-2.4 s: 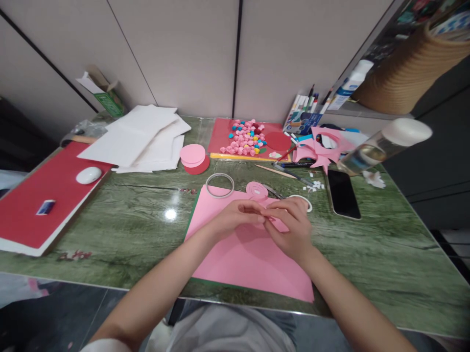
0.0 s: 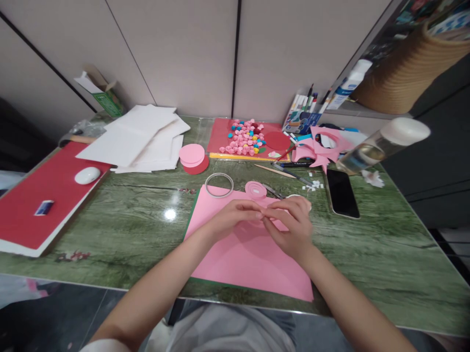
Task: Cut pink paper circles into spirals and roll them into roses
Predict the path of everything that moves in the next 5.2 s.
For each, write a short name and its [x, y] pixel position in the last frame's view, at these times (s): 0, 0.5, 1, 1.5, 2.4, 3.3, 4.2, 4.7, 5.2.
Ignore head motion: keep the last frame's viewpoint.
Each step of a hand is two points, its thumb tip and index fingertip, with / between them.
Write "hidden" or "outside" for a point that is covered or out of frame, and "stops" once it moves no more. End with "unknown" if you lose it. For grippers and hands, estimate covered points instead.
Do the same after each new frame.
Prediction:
left hand: [263, 218]/[268, 216] [265, 222]/[264, 215] [264, 219]/[268, 215] [265, 219]/[266, 215] [252, 206]/[243, 203] [254, 202]/[242, 201] [268, 222]/[263, 203] [269, 224]/[265, 203] [264, 216]/[265, 198]
right hand: [266, 216]/[264, 214] [264, 217]/[261, 214] [266, 216]/[263, 214] [264, 217]/[259, 209] [255, 232]/[244, 228] [290, 195]/[288, 177] [261, 218]/[256, 214] [261, 217]/[258, 215] [262, 214]/[261, 212]

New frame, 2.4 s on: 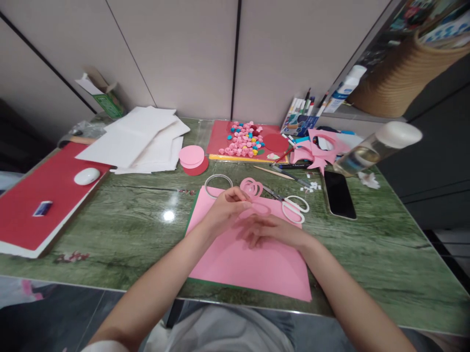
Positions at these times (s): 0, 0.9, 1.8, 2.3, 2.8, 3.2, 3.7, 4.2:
pink paper spiral strip: [253, 194] [264, 196] [258, 203] stops
left hand: [251, 207]/[242, 203] [253, 202]/[241, 201] [267, 223]/[262, 204] [267, 225]/[264, 203] [263, 217]/[264, 199] [264, 219]/[264, 201] [261, 214]/[262, 199] [262, 219]/[263, 201]
right hand: [254, 233]/[243, 228] [289, 196]/[286, 178] [260, 218]/[255, 215] [260, 217]/[257, 216] stops

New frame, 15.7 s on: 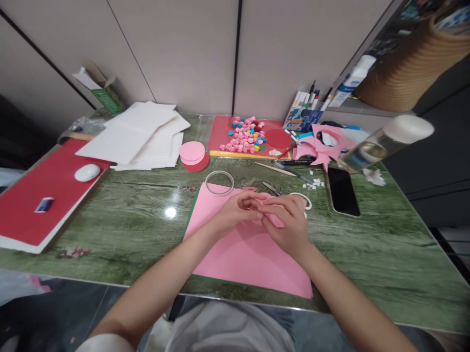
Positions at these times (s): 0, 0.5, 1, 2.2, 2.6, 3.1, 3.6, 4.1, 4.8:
pink paper spiral strip: [259, 208] [260, 213] [262, 217] [259, 214] [264, 214] stops

